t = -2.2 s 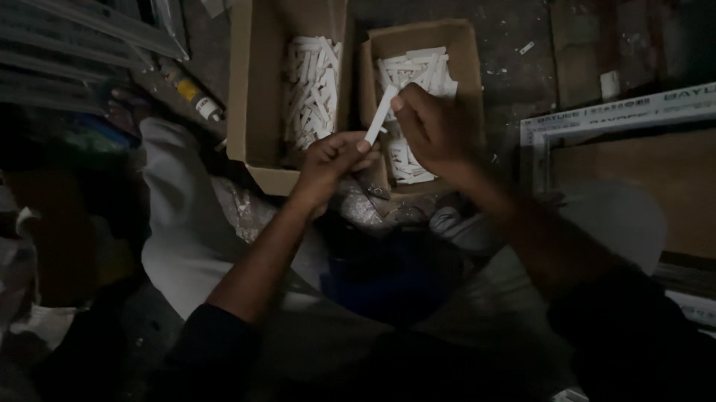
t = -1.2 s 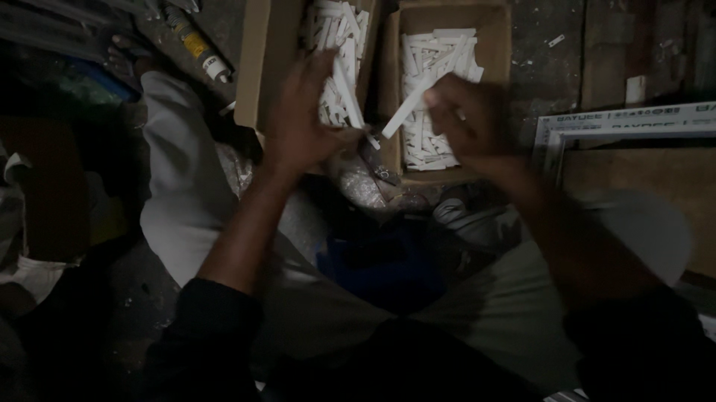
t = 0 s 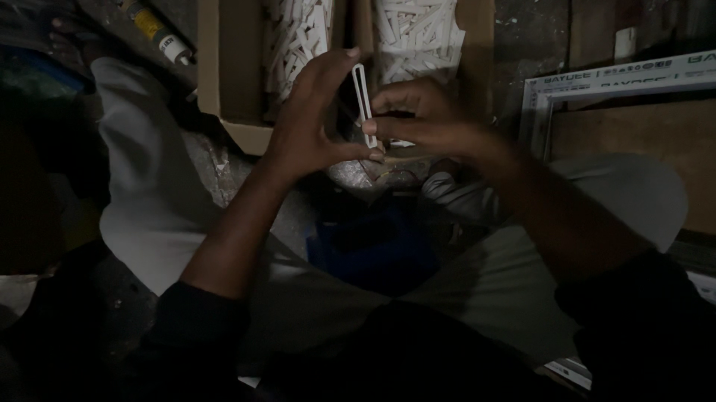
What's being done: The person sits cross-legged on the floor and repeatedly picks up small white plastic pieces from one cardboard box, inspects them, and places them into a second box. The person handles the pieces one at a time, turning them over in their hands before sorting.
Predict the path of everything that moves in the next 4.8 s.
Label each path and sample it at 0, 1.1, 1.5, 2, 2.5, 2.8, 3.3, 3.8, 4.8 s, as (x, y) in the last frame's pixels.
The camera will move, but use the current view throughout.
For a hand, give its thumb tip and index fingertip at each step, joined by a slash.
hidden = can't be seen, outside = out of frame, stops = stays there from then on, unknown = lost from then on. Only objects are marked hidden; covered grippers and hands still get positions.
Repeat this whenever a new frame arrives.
small white plastic piece: hidden hidden hidden hidden (275, 34) (348, 85) (368, 91) (364, 102) (311, 65)
left hand: (378, 162)/(354, 52) (303, 68)/(297, 59) (304, 77)/(296, 67) (307, 67)/(298, 54) (287, 76)/(266, 56) (346, 111)/(331, 69) (372, 127)/(362, 50) (378, 144)/(356, 47) (340, 106)/(290, 19)
right hand: (368, 134)/(375, 131) (391, 228)/(366, 200) (404, 241)/(383, 222) (402, 217)/(380, 197) (376, 126)/(382, 110) (370, 85)/(378, 92) (376, 89)/(383, 89) (375, 88)/(381, 99) (438, 59)/(454, 56)

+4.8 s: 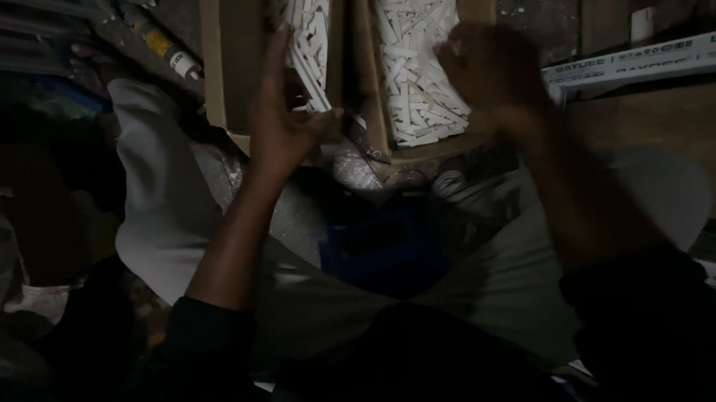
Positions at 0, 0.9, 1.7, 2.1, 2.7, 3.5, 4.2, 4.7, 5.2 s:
small white plastic piece: (309, 74) (387, 119) hidden hidden hidden hidden hidden hidden hidden
small white plastic piece: hidden hidden hidden hidden hidden (306, 54) (346, 86) (354, 93) (373, 135)
left hand: (340, 112)/(285, 31) (388, 175)/(357, 61) (263, 55)/(237, 25) (296, 57)/(283, 37) (318, 19)/(307, 4) (286, 82)/(284, 84) (335, 84)/(321, 55) (344, 92)/(328, 63) (359, 123)/(359, 96)
right hand: (439, 57)/(455, 53) (397, 136)/(405, 131) (408, 159)/(398, 120) (397, 220)/(384, 192) (391, 258)/(378, 246) (374, 65)/(385, 8) (360, 116)/(362, 104) (363, 117)/(373, 109) (375, 107)/(374, 110)

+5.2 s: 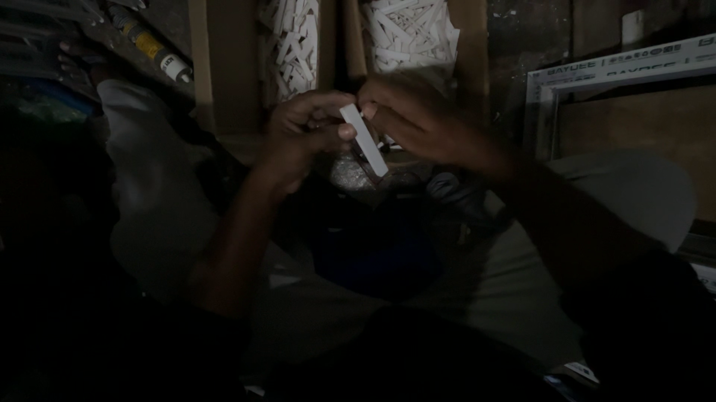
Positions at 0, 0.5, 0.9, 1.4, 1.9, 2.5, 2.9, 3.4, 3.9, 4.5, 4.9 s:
small white plastic piece: (364, 140) (362, 136) (313, 129) (298, 90) (357, 129) hidden hidden hidden hidden hidden hidden
small white plastic piece: hidden hidden hidden hidden hidden hidden hidden hidden (263, 39) (355, 89) (359, 124)
left hand: (350, 128)/(350, 100) (345, 124)/(347, 94) (296, 121)/(290, 87) (280, 90)/(261, 59) (349, 127)/(341, 103) (248, 73)/(236, 50) (281, 44)/(281, 30) (294, 97)/(289, 86) (270, 63)/(257, 50) (349, 129)/(355, 108) (336, 108)/(338, 67)
right hand: (365, 112)/(365, 115) (365, 107)/(365, 118) (487, 9)/(483, 21) (524, 26)/(528, 40) (364, 161)/(368, 150) (422, 100)/(452, 87) (384, 224)/(379, 201) (386, 223)/(371, 205) (382, 165)/(380, 141) (375, 80)/(368, 85) (368, 107)/(362, 118)

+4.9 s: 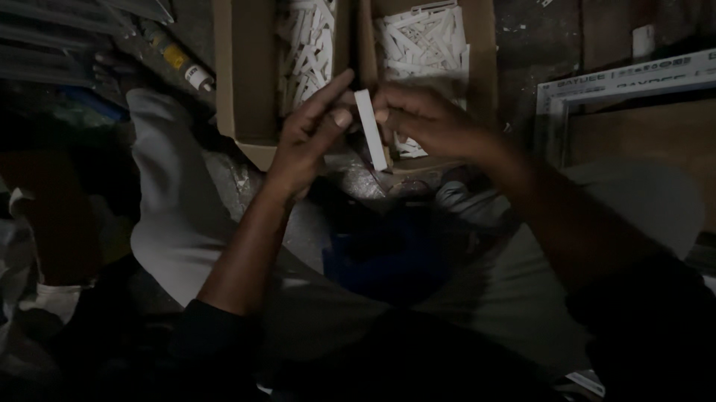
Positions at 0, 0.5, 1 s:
small white plastic piece: (370, 130) (376, 140) (357, 97)
left hand: (349, 114)/(351, 76) (354, 132)/(356, 108) (340, 111)/(331, 95)
right hand: (379, 114)/(373, 124) (376, 123)/(373, 134) (392, 85)/(383, 71)

